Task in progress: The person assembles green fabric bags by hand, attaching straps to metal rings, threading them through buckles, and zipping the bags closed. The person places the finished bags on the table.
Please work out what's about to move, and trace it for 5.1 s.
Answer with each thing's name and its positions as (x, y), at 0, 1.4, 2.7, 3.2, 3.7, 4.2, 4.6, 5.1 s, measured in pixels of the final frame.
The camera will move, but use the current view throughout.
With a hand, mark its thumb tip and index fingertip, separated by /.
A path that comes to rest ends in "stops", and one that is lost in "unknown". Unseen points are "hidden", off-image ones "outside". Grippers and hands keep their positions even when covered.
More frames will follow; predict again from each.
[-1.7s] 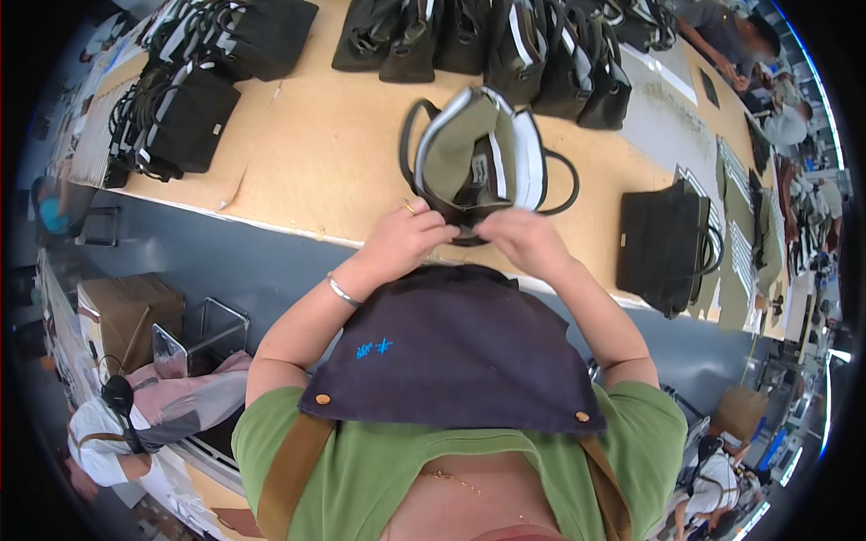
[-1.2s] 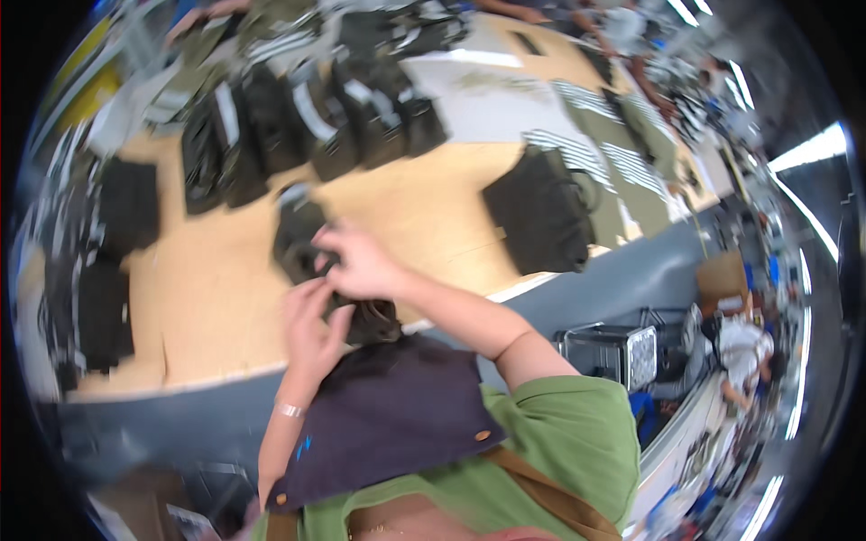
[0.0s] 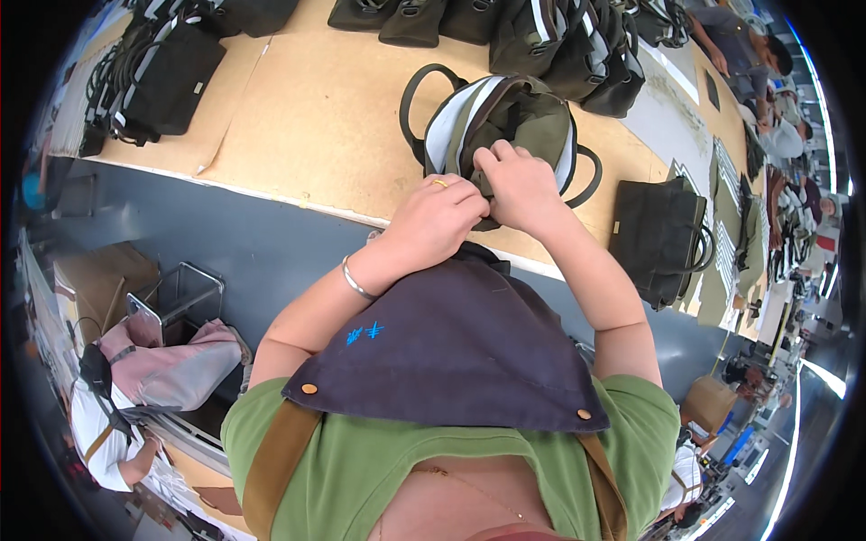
dark green tote bag: (501, 146) (486, 160) (477, 181) stops
left hand: (475, 218)/(480, 209) (512, 213)/(511, 203) (506, 195)/(490, 188) (506, 198)/(489, 190) (504, 203)/(485, 194) (504, 197)/(482, 191) (507, 201)/(486, 191) (508, 202)/(507, 190)
right hand: (496, 204)/(482, 167) (509, 132)/(511, 130) (533, 181)/(519, 173) (538, 190)/(521, 184) (533, 190)/(518, 185) (531, 200)/(522, 190) (531, 200)/(524, 192) (532, 197)/(527, 184)

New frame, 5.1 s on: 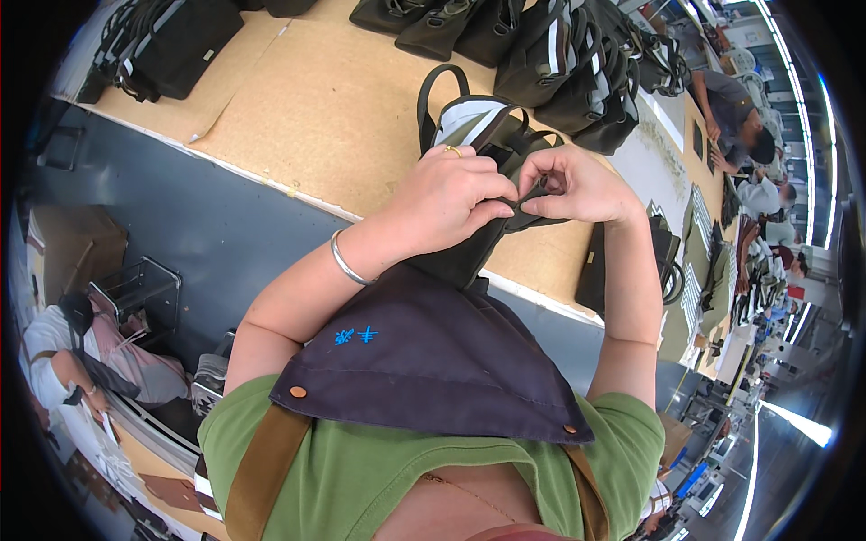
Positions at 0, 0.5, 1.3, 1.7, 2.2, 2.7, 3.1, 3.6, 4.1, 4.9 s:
dark green tote bag: (479, 193) (477, 188) (472, 187) (474, 184) (473, 180) (470, 179) (472, 181) (470, 176) stops
left hand: (504, 212)/(505, 201) (509, 210)/(502, 193) (507, 190)/(493, 187) (504, 182)/(490, 182) (501, 178)/(487, 180) (498, 177)/(484, 182) (499, 180)/(485, 183) (504, 206)/(499, 178) (504, 209)/(500, 193) (491, 202)/(493, 204)
right hand: (526, 212)/(523, 199) (535, 184)/(517, 178) (525, 173)/(516, 166) (525, 173)/(518, 162) (524, 174)/(516, 163) (521, 178)/(513, 167) (515, 174)/(510, 166) (521, 180)/(518, 174) (530, 187)/(528, 180) (520, 187)/(526, 183)

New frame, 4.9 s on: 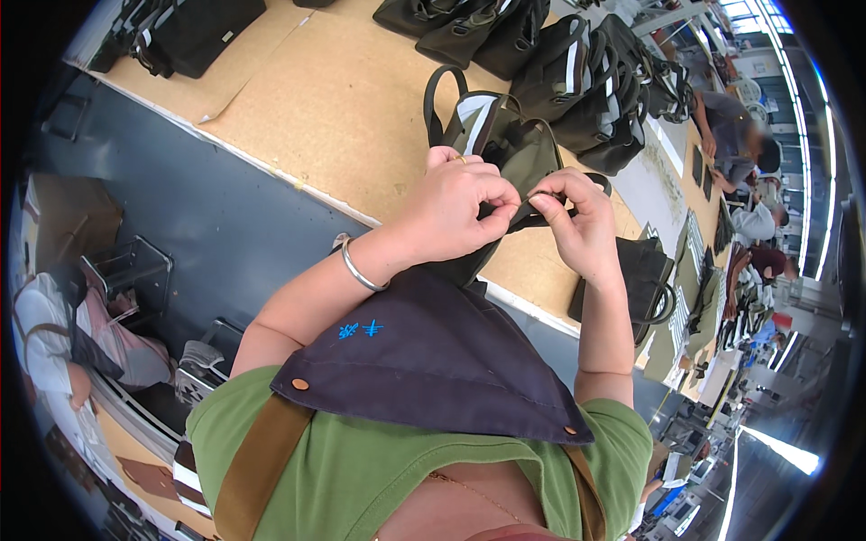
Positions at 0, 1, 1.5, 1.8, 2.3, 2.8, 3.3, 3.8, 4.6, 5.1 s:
dark green tote bag: (491, 183) (491, 180) (490, 179) (492, 178) (480, 179) (471, 183) (477, 179) (489, 190) (484, 150) (483, 149)
left hand: (504, 211)/(506, 213) (504, 210)/(504, 212) (498, 211)/(505, 212) (502, 213)/(506, 210) (495, 199)/(489, 192) (483, 167)/(487, 151) (493, 166)/(494, 159) (497, 185)/(495, 173) (446, 202)/(454, 204) (442, 196)/(454, 186)
right hand: (533, 199)/(538, 195) (528, 201)/(532, 194) (521, 215)/(523, 203) (522, 210)/(527, 200) (511, 192)/(513, 175) (504, 163)/(518, 158) (512, 171)/(514, 160) (522, 164)/(520, 158) (537, 226)/(533, 210) (473, 216)/(477, 210)

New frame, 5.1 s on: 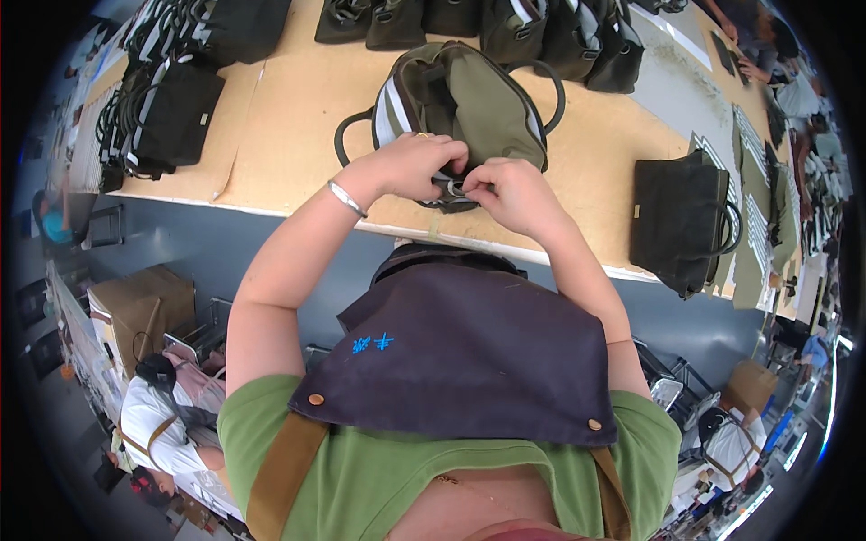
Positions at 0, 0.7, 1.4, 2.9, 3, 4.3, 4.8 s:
dark green tote bag: (460, 124) (458, 126) (455, 127) (446, 167) stops
left hand: (439, 187)/(448, 172) (425, 191)/(449, 162) (428, 205)/(426, 200) (430, 191)/(435, 171) (432, 189)/(432, 168) (431, 180)/(420, 165) (428, 183)/(418, 169)
right hand: (474, 197)/(477, 190) (477, 179)/(470, 177) (473, 187)/(464, 185) (472, 159)/(468, 153) (473, 159)/(468, 153) (472, 178)/(464, 173) (472, 185)/(461, 181)

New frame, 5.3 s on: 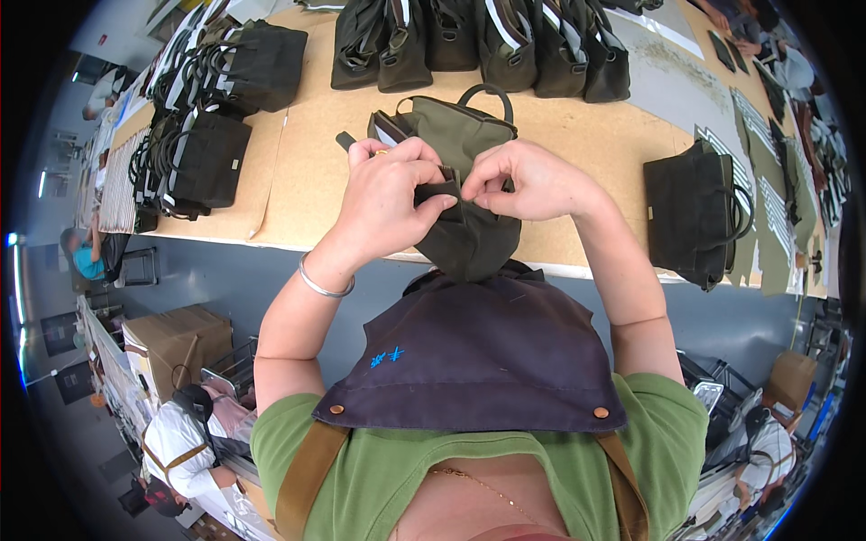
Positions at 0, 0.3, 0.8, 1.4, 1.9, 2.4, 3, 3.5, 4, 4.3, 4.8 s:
dark green tote bag: (460, 187) (456, 185) (456, 185) (453, 187) (460, 186) (461, 185) (460, 187) (469, 187) (492, 191) (492, 193) (482, 192)
left hand: (443, 206)/(431, 193) (445, 194)/(434, 184) (450, 181)/(440, 179) (452, 177)/(451, 171) (441, 183)/(444, 180) (445, 186)/(448, 182) (449, 191)/(451, 189) (432, 209)/(427, 200) (468, 212)/(472, 199) (472, 216)/(479, 211) (461, 204)/(464, 198)
right hand: (480, 206)/(472, 202) (473, 198)/(469, 191) (476, 181)/(471, 181) (477, 190)/(473, 184) (458, 211)/(468, 198) (458, 210)/(469, 201) (459, 212)/(477, 208) (513, 228)/(508, 192) (520, 208)/(518, 200) (511, 192)/(509, 187) (518, 197)/(508, 194)

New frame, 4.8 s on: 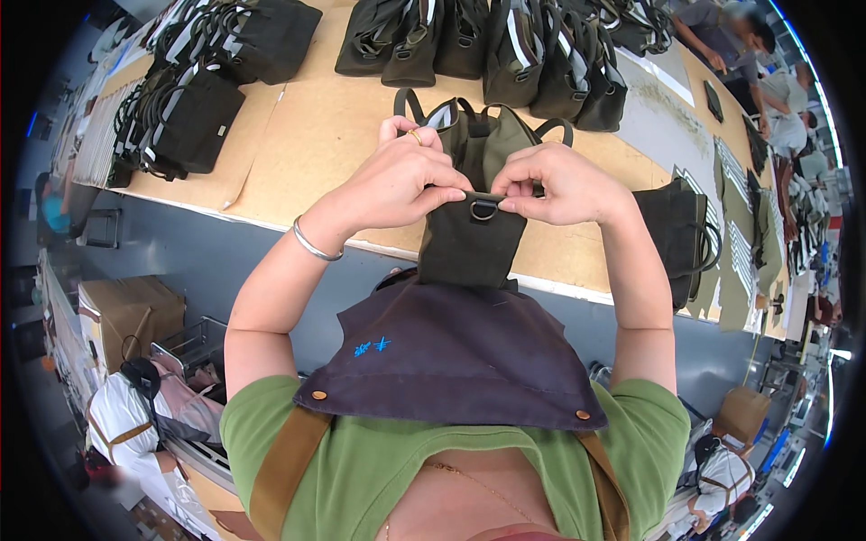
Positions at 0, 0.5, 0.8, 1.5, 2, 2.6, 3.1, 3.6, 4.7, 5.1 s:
dark green tote bag: (474, 193) (476, 192) (476, 191) (495, 162) (481, 167) (701, 125) (652, 132) (665, 134) stops
dark green tote bag: (602, 83) (602, 83) (602, 83) (602, 83) (602, 83) (602, 83) (602, 83) (653, 81) (501, 184) (496, 176)
left hand: (457, 200)/(460, 195) (463, 195)/(466, 193) (465, 188)/(461, 183) (441, 222)/(448, 199) (508, 240)/(511, 189) (474, 227)/(477, 215) (455, 250)/(457, 242) (451, 241)/(453, 234) (444, 192)/(446, 170) (438, 187)/(417, 143)
right hand: (512, 202)/(503, 197) (497, 195)/(496, 190) (500, 186)/(501, 183) (527, 226)/(529, 208) (506, 167)/(508, 154) (757, 134)/(765, 125) (659, 98)/(675, 89) (652, 43)/(653, 41) (588, 197)/(588, 186) (503, 200)/(496, 193)

